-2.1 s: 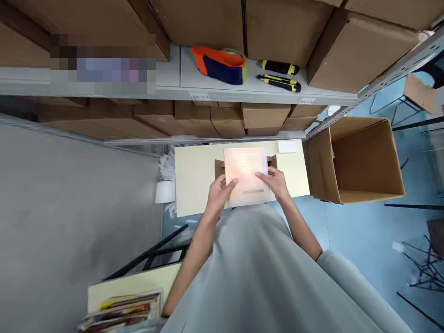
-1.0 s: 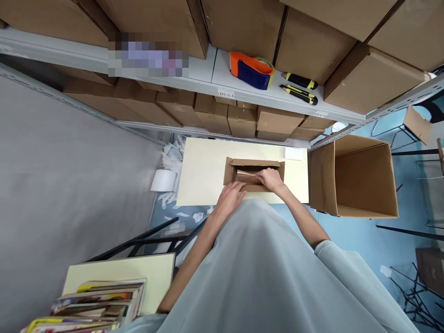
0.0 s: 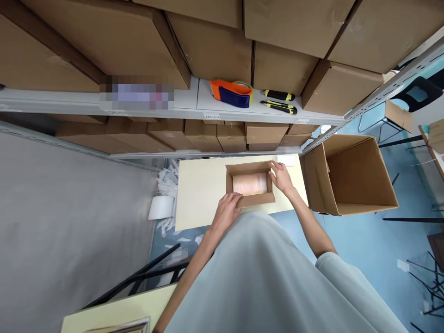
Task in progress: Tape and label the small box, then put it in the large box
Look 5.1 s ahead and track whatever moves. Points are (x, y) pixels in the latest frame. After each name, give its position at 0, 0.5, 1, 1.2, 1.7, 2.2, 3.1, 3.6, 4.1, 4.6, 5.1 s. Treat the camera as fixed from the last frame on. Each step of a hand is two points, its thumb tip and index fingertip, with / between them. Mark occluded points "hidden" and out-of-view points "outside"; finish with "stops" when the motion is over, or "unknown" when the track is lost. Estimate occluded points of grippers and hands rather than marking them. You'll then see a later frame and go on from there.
orange and blue tape dispenser: (232, 93) (232, 93) (232, 93) (232, 93) (232, 93) (224, 93) (238, 146) (247, 179) (247, 187) (255, 192) (255, 197)
left hand: (241, 207)/(245, 196) (242, 201)/(245, 188) (232, 187)/(234, 183) (231, 187)/(235, 182) (224, 140)/(230, 134) (223, 113)/(230, 108) unknown
right hand: (271, 172)/(268, 164) (265, 175)/(265, 170) (270, 182)/(267, 180) (269, 182)/(265, 180) (250, 135)/(246, 129) (233, 108)/(229, 92) unknown

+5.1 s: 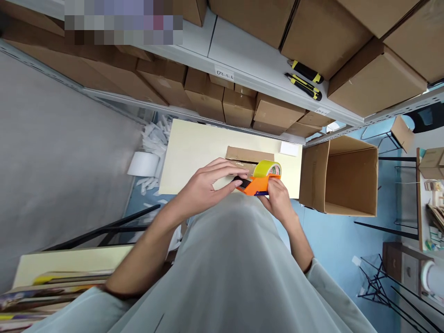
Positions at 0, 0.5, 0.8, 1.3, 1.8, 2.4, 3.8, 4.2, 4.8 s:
orange and blue tape dispenser: (258, 181) (250, 194) (254, 202) (255, 167) (248, 162) (248, 164) (280, 169) (297, 170) (282, 171)
left hand: (242, 180)/(249, 175) (234, 186)/(234, 171) (224, 189)/(220, 175) (216, 160)/(211, 150) (216, 158)/(210, 151) (226, 160)/(222, 153) unknown
right hand: (256, 192)/(257, 188) (247, 208)/(255, 203) (252, 215)/(262, 213) (244, 173)/(260, 174) (237, 165)/(254, 168) (236, 167)/(252, 169) (274, 173)/(281, 173) (294, 173)/(300, 174) (278, 174)/(280, 173)

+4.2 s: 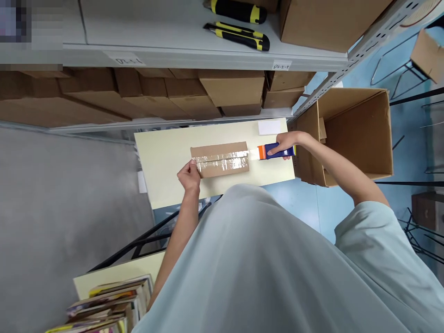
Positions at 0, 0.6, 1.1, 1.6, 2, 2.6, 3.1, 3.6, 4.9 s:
orange and blue tape dispenser: (275, 151) (265, 155) (259, 144) (148, 42) (128, 2) (141, 14) stops
left hand: (193, 161)/(197, 161) (193, 161)/(196, 160) (196, 149)/(195, 141) (115, 72)/(118, 48) (135, 54)/(128, 16) (179, 168)/(178, 159) (212, 160)/(187, 153) (203, 156)/(197, 151) (200, 176)/(194, 164)
right hand: (266, 158)/(278, 156) (257, 160)/(260, 159) (253, 150)/(266, 148) (156, 69)/(160, 56) (129, 17)/(131, 5) (227, 115)/(230, 105) (227, 154)/(247, 143) (236, 152)/(245, 144) (238, 170)/(248, 156)

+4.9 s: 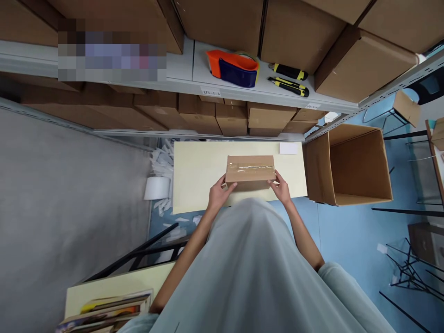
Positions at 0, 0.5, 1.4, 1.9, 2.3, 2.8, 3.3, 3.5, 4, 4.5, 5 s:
small cardboard box: (250, 171) (245, 179) (258, 162) (252, 169) (256, 171) stops
left hand: (235, 183)/(229, 173) (226, 174)/(225, 171) (237, 180)/(237, 174) (233, 185)/(233, 181) (236, 167)/(235, 164) (285, 158)/(286, 156) (284, 161)/(286, 159) (286, 161)/(288, 160) (288, 163)/(290, 161) (289, 165)/(291, 163) (290, 155)/(292, 153)
right hand: (268, 180)/(273, 170) (266, 169)/(265, 169) (276, 179)/(277, 176) (272, 185)/(272, 179) (284, 174)/(280, 170) (279, 156)/(275, 149) (294, 153)/(295, 152) (292, 154)/(293, 155) (290, 154)/(291, 155) (294, 154)/(292, 155) (298, 152)/(295, 150)

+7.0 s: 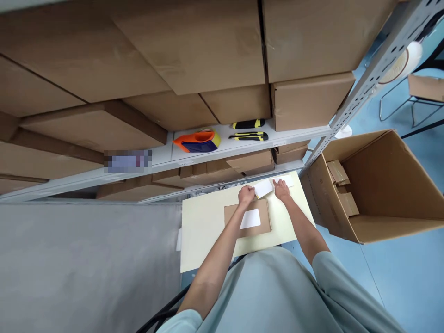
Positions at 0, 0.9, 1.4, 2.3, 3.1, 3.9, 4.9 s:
white adhesive label: hidden (225, 238) (194, 255) (150, 272) (167, 263) (168, 250) (183, 255)
label backing paper: hidden hidden hidden hidden hidden (160, 241) (55, 248)
right hand: (276, 189)/(274, 180) (229, 239)/(234, 234) (195, 244)/(211, 242) (165, 256)/(190, 253) (169, 263)/(175, 263) (187, 251)/(197, 250) (197, 256)/(206, 254)

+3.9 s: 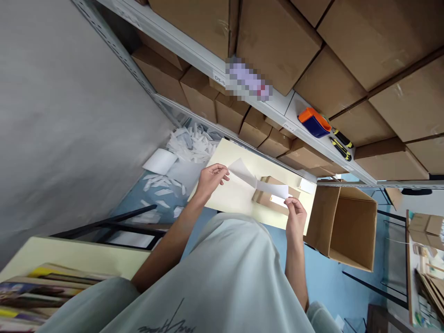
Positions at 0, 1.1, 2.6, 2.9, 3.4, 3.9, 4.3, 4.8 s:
white adhesive label: (273, 190) (290, 201) (289, 215) (277, 221) (289, 210) (291, 208) (285, 205) (279, 202)
label backing paper: (242, 172) (193, 117) hidden hidden hidden hidden hidden hidden
left hand: (227, 172)/(226, 172) (251, 156)/(247, 153) (294, 214)/(287, 210) (284, 214)/(278, 213) (286, 208)/(279, 211) (290, 207)/(281, 206) (283, 200)/(280, 199) (279, 194)/(277, 194)
right hand: (287, 200)/(285, 202) (298, 208)/(294, 210) (293, 229)/(293, 234) (284, 236)/(285, 243) (300, 215)/(298, 219) (298, 215)/(294, 217) (290, 211)/(282, 215) (280, 208)/(273, 209)

